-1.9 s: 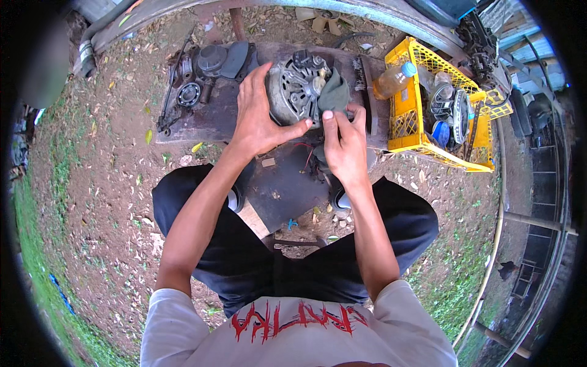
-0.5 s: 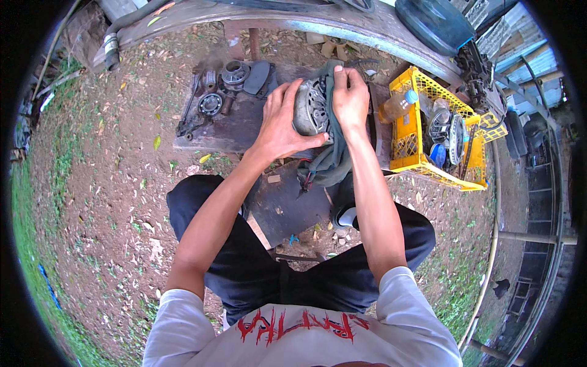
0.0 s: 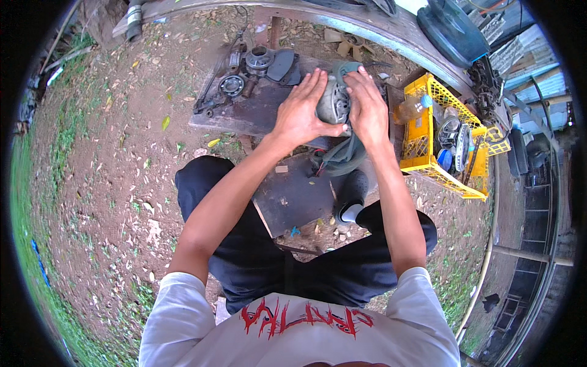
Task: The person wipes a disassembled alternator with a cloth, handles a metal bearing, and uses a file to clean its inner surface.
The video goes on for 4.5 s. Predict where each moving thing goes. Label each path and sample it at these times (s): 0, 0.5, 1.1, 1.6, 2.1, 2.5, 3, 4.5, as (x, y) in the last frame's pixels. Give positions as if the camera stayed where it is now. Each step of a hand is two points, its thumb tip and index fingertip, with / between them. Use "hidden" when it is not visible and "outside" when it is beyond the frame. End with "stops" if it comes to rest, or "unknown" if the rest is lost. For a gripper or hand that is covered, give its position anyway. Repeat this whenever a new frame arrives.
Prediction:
silver alternator: (336, 101) (335, 98) (342, 93) (342, 101) (348, 101) (341, 100) (341, 96) (335, 98)
dark green cloth: (349, 138) (363, 125) (314, 98) (322, 131) (315, 132) (303, 137) (306, 122) (332, 185)
left hand: (339, 128)/(321, 73) (320, 123)/(295, 99) (315, 124)/(300, 105) (312, 122)/(296, 105) (307, 123)/(301, 117) (298, 126)/(293, 118) (295, 123)/(278, 98) (343, 101)/(287, 89)
right hand: (353, 90)/(348, 78) (392, 58)/(392, 57) (322, 121)/(319, 107) (309, 85)/(315, 77) (295, 86)/(305, 83) (307, 121)/(302, 107) (323, 139)/(315, 115) (368, 175)/(366, 169)

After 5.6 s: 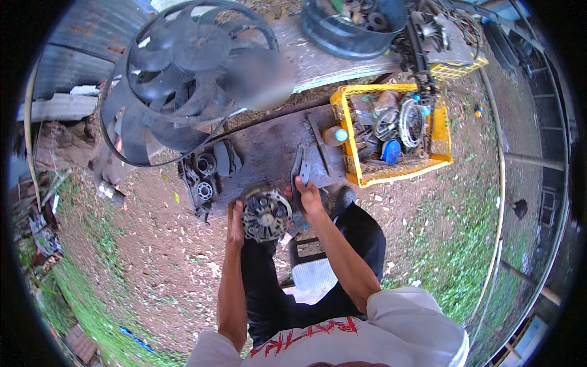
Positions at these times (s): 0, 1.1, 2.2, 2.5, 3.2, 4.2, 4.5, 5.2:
silver alternator: (266, 216) (533, 263) (544, 91) (539, 60) (484, 18) (483, 17) (477, 19) (461, 33)
dark slotted metal bracket: (298, 172) (521, 261) (535, 85) (523, 49) (471, 27) (459, 33) (454, 35) (439, 43)
left hand: (234, 202)/(241, 198) (513, 226)/(497, 218) (506, 75)/(499, 81) (495, 54)/(489, 57) (457, 20)/(438, 29) (457, 27)/(446, 34) (453, 31)/(444, 42) (443, 48)/(435, 64)
right hand: (297, 176)/(292, 182) (521, 253)/(516, 253) (527, 83)/(528, 87) (518, 54)/(521, 60) (471, 33)/(466, 28) (461, 40)/(449, 33) (451, 19)/(440, 13) (426, 30)/(420, 30)

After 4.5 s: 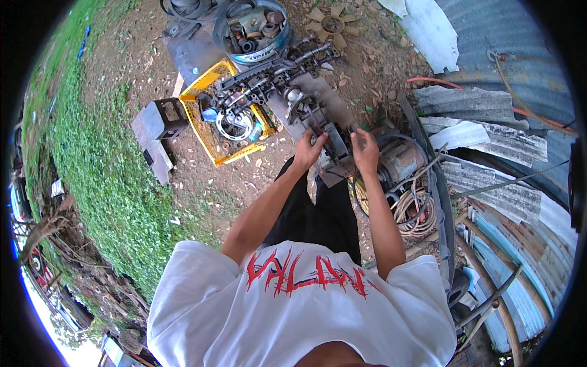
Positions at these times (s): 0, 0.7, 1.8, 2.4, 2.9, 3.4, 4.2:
silver alternator: (333, 147) (333, 145) (332, 142) (343, 154) (336, 147) (337, 145) (338, 153)
dark slotted metal bracket: (325, 139) (325, 136) (327, 129) (337, 144) (327, 138) (330, 135) hidden
left hand: (326, 135)/(317, 133) (313, 136)/(306, 140) (321, 137)/(310, 145) (331, 148)/(319, 150) (323, 144)/(313, 149) (325, 146)/(320, 151) (193, 208)/(195, 204)
right hand: (350, 137)/(360, 127) (343, 125)/(349, 126) (347, 124)/(349, 122) (357, 137)/(356, 133) (349, 129)/(349, 123) (359, 133)/(361, 133) (205, 195)/(208, 186)

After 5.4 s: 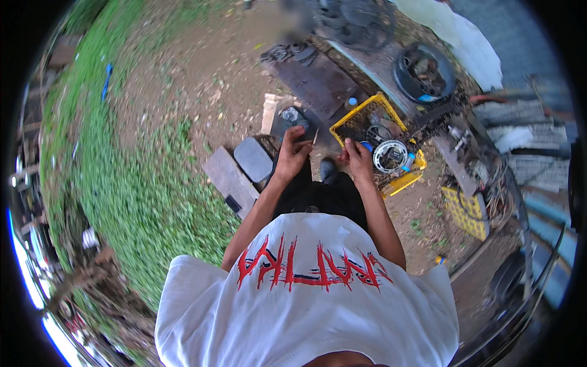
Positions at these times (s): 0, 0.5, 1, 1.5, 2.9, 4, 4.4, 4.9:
flat green scrap piece: hidden (417, 61) (417, 61) (417, 61) (417, 61) (417, 61) (415, 68) (418, 74)
left hand: (309, 140)/(303, 130) (325, 110)/(325, 81) (325, 109)/(338, 82) (395, 58)/(387, 48) (409, 56)/(414, 48) stops
right hand: (346, 139)/(343, 149) (336, 96)/(318, 99) (329, 106)/(328, 111) (404, 94)/(401, 96) (426, 83)/(425, 87) (426, 82)/(431, 79) (411, 80)/(412, 76) (420, 81)/(420, 90)

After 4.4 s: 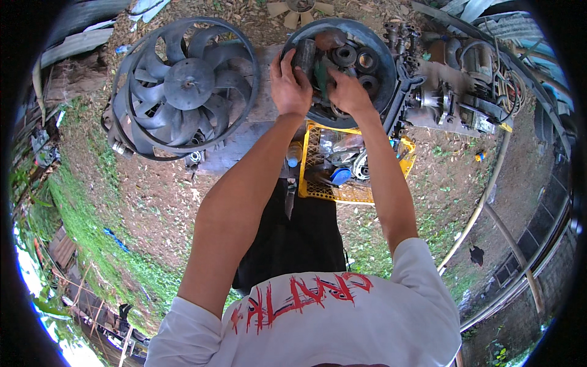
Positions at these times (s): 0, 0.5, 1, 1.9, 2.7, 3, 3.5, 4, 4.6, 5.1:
steel ball bearing: (340, 107) (340, 107) (307, 149) (264, 205) (191, 260) (187, 246) (225, 219) (233, 189) (238, 205) (235, 209)
flat green scrap piece: (321, 78) (333, 95) (333, 95) (333, 95) (333, 95) (333, 95) hidden hidden hidden hidden
left hand: (298, 69)/(292, 51) (302, 69)/(295, 51) (307, 74)/(311, 55) (287, 162)/(283, 150) (210, 222)/(220, 216) (210, 212)/(219, 211) (236, 192)/(246, 191) (240, 161)/(251, 160) (245, 184)/(245, 174) (234, 187)/(238, 179)
right hand: (330, 88)/(326, 73) (342, 76)/(350, 80) (319, 74)/(327, 63) (293, 154)/(290, 139) (250, 210)/(255, 208) (248, 210)/(250, 208) (253, 191)/(255, 185) (250, 161)/(249, 155) (250, 181)/(250, 171) (247, 188)/(247, 179)

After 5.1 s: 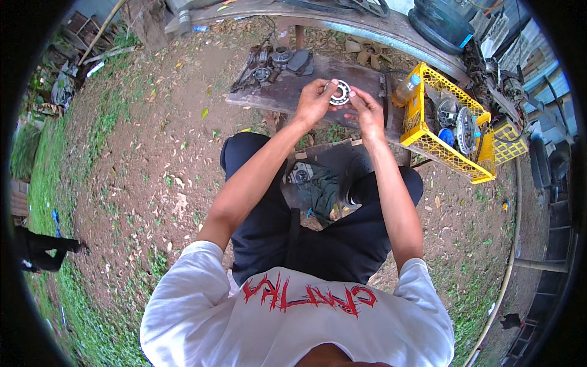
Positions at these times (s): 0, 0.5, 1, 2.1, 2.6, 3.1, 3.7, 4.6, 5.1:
steel ball bearing: (338, 93) (333, 78) (331, 76) (331, 84) (332, 95) (334, 98) (335, 100) (332, 101) (328, 96)
plastic oil bottle with blue cap: (405, 90) (412, 91) (409, 82) (358, 94) (357, 101) (352, 103) (352, 98) (352, 98) (358, 98)
left hand: (336, 81)/(337, 87) (326, 64)/(341, 74) (324, 62)/(337, 69) (325, 65)/(340, 83) (331, 79)/(338, 95) (333, 82)/(340, 94) (333, 80)/(342, 97) (335, 80)/(341, 99) (328, 80)/(337, 90)
right hand: (352, 95)/(350, 89) (396, 92)/(417, 98) (396, 80)/(415, 84) (367, 107)/(363, 82) (367, 114)/(363, 93) (364, 113)/(359, 93) (363, 109)/(356, 88) (361, 110)/(358, 90) (363, 113)/(363, 86)

